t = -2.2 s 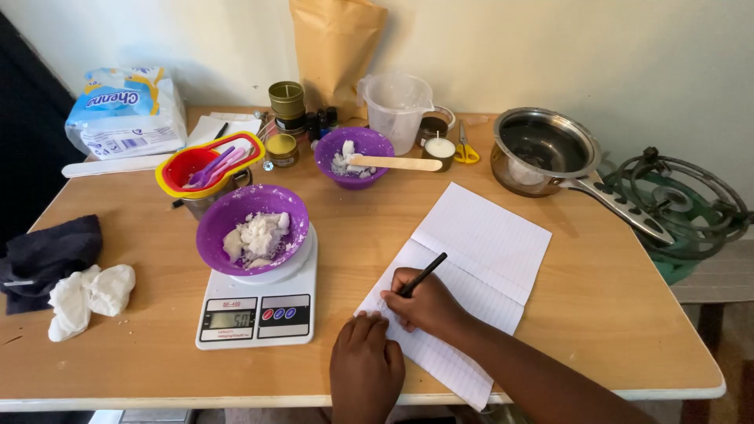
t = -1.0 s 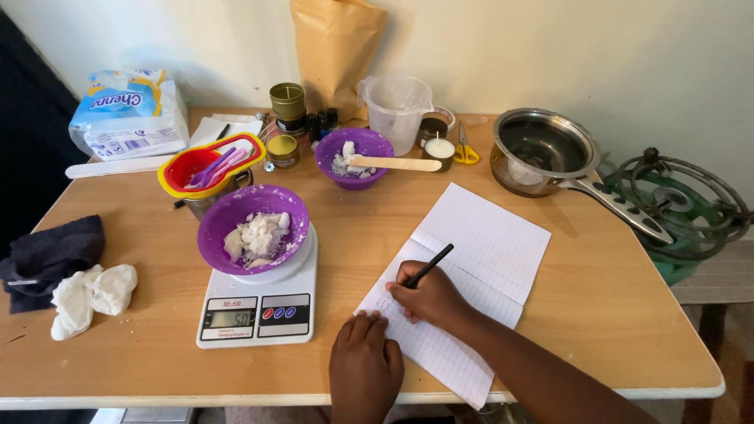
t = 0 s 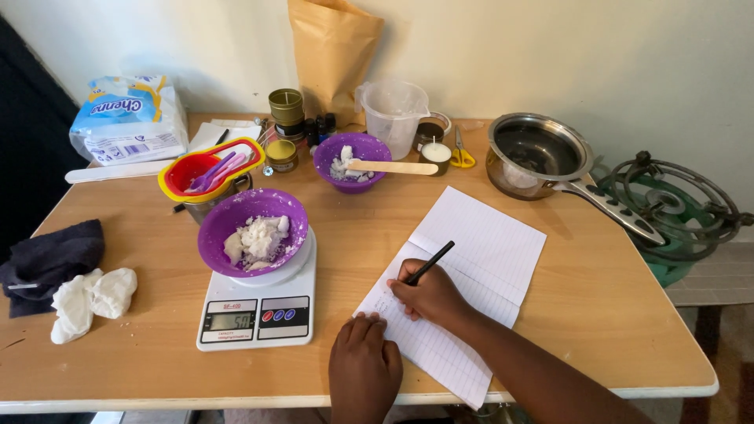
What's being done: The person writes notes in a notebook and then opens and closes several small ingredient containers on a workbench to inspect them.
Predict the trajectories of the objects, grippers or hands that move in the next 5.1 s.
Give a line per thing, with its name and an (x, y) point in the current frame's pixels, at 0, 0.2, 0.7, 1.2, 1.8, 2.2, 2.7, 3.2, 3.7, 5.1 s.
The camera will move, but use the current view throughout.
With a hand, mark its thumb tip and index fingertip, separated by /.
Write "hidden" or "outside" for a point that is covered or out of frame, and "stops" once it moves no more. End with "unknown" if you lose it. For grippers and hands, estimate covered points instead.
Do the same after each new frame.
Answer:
black pen: (428, 265) (428, 263) (432, 267) (429, 265) (427, 268) (430, 264) (428, 268) (430, 267) (430, 265) (426, 282)
right hand: (388, 282)/(407, 292) (390, 273)/(404, 288) (397, 281)/(398, 283) (392, 273)/(405, 287) (387, 282)/(404, 292) (392, 279)/(407, 289) (391, 280)/(410, 290) (389, 281)/(406, 292) (390, 279)/(407, 289) (381, 299)/(401, 309)

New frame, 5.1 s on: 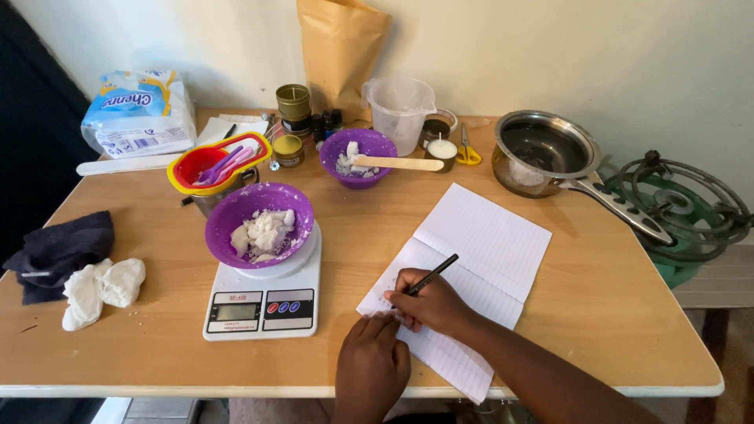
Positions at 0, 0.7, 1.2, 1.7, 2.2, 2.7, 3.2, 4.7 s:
black pen: (429, 278) (427, 276) (429, 274) (429, 271) (430, 274) (435, 267) stops
right hand: (384, 294)/(403, 304) (383, 297)/(403, 306) (386, 292)/(406, 301) (387, 290)/(405, 301) (390, 290)/(407, 300) (394, 282)/(411, 294) (395, 281)/(414, 294) (397, 280)/(417, 291)

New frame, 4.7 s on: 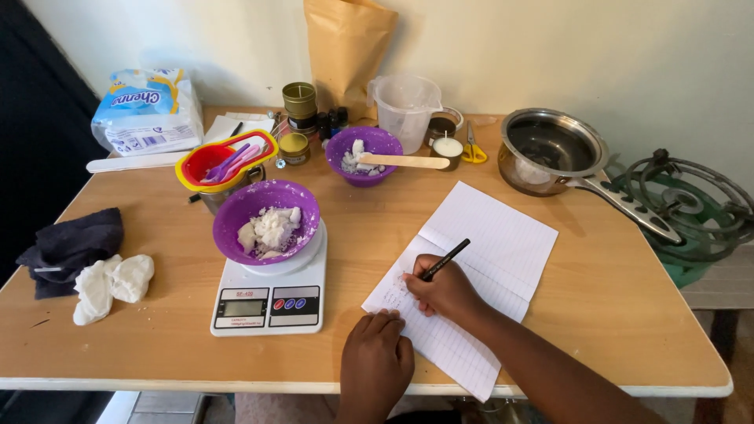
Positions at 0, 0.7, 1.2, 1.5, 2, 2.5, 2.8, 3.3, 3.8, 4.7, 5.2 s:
black pen: (442, 261) (444, 260) (444, 259) (445, 260) (460, 248) (459, 248) (459, 249) (458, 249) (457, 249) (443, 268) (450, 270)
right hand: (402, 276)/(422, 288) (406, 274)/(424, 284) (406, 273)/(426, 283) (408, 273)/(427, 283) (419, 253)/(434, 267) (418, 252)/(423, 266) (417, 253)/(422, 266) (417, 253)/(421, 267) (416, 252)/(421, 267) (402, 282)/(414, 292) (407, 274)/(415, 284)

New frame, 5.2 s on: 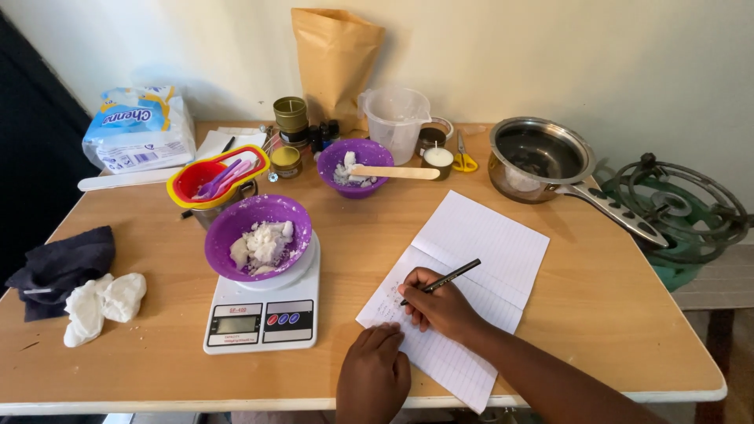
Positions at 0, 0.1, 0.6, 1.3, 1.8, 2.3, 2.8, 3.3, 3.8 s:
black pen: (442, 281) (442, 281) (439, 282) (441, 281) (455, 278) (471, 247) (450, 260) (436, 295) hidden
red exercise book: (457, 297) (457, 298) (456, 296) (457, 295) (458, 297) (458, 299) (454, 289) (455, 291) (476, 283)
left hand: (394, 350)/(404, 335) (393, 351)/(402, 340) (392, 351)/(404, 340) (392, 351)/(403, 339) (393, 352)/(403, 338) (456, 393)/(471, 368) (441, 390)/(451, 380) (488, 378)/(467, 320) (478, 353)/(471, 316)
right hand: (399, 287)/(408, 297) (399, 287)/(406, 297) (396, 290)/(404, 302) (397, 289)/(406, 301) (406, 279)/(414, 286) (436, 259)/(429, 257) (470, 281)/(465, 273) (468, 320)/(456, 315) (568, 304)/(560, 293)

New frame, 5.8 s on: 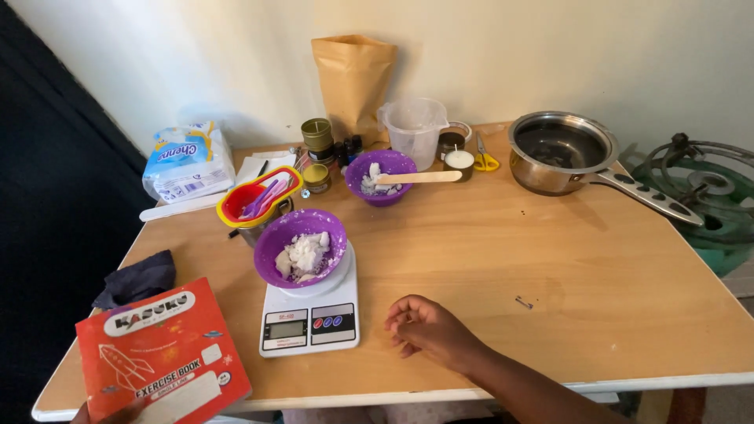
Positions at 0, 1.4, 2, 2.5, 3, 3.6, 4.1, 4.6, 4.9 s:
black pen: (465, 288) (465, 288) (465, 288) (465, 288) (465, 288) (465, 288) (357, 292) (331, 296) (330, 308)
red exercise book: (161, 356) (208, 320) (208, 320) (208, 320) (242, 323) (276, 308) stops
white digital kitchen scale: (310, 312) (313, 311) (407, 302) (406, 299) (406, 299) (406, 299) (406, 299) (406, 299) (396, 300)
purple bowl of white wax: (299, 247) (300, 250) (401, 239) (402, 236) (402, 236) (402, 236) (402, 236) (402, 236) (392, 237)
left hand: (147, 377)/(107, 385) (281, 309)/(266, 298) (382, 310)/(361, 284) (181, 342)/(119, 360) (207, 375)/(208, 365) (267, 335)/(236, 324) (349, 324)/(346, 321) (334, 318)/(323, 310) (353, 314)/(350, 301)
right hand: (397, 325)/(391, 318) (367, 323)/(362, 301) (460, 317)/(451, 296) (464, 318)/(463, 310) (463, 324)/(456, 320) (459, 327)/(458, 310) (449, 328)/(456, 293) (442, 329)/(458, 288) (437, 326)/(443, 289)

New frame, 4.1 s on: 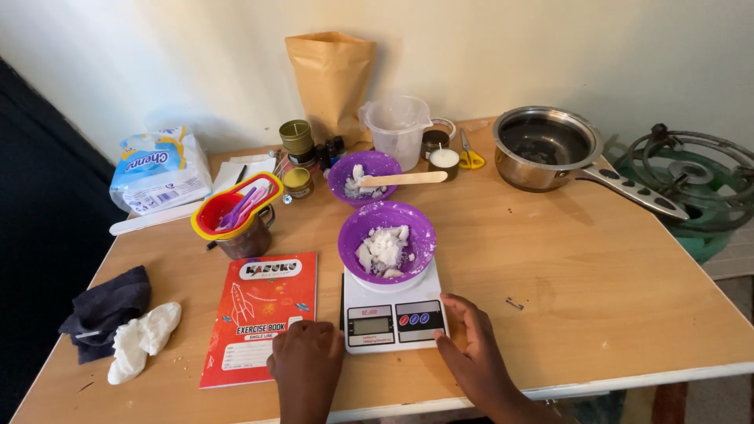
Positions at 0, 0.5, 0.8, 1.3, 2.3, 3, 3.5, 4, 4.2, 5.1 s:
black pen: (343, 302) (316, 306) (313, 320) stops
white digital kitchen scale: (394, 307) (394, 307) (384, 308) (366, 316) stops
purple bowl of white wax: (386, 243) (386, 243) (377, 243) (360, 251) stops
small jar with gold lid: (297, 183) (297, 183) (297, 183) (297, 183) (297, 183) (290, 182) (305, 165) (418, 205) (470, 250) (449, 277)
left hand: (336, 335)/(333, 331) (320, 329)/(308, 321) (339, 325)/(336, 311) (325, 331)/(323, 324) (294, 205)/(281, 198) (308, 191)/(300, 177) (324, 179)/(287, 159) (430, 270)/(390, 221) (465, 322)/(463, 274) (451, 304)/(421, 250)
right hand: (439, 334)/(444, 298) (431, 335)/(447, 293) (426, 333)/(431, 295) (416, 341)/(415, 299) (303, 182)/(297, 170) (293, 192)/(294, 180) (304, 184)/(310, 160) (413, 230)/(421, 197) (463, 272)/(473, 234) (449, 304)/(441, 264)

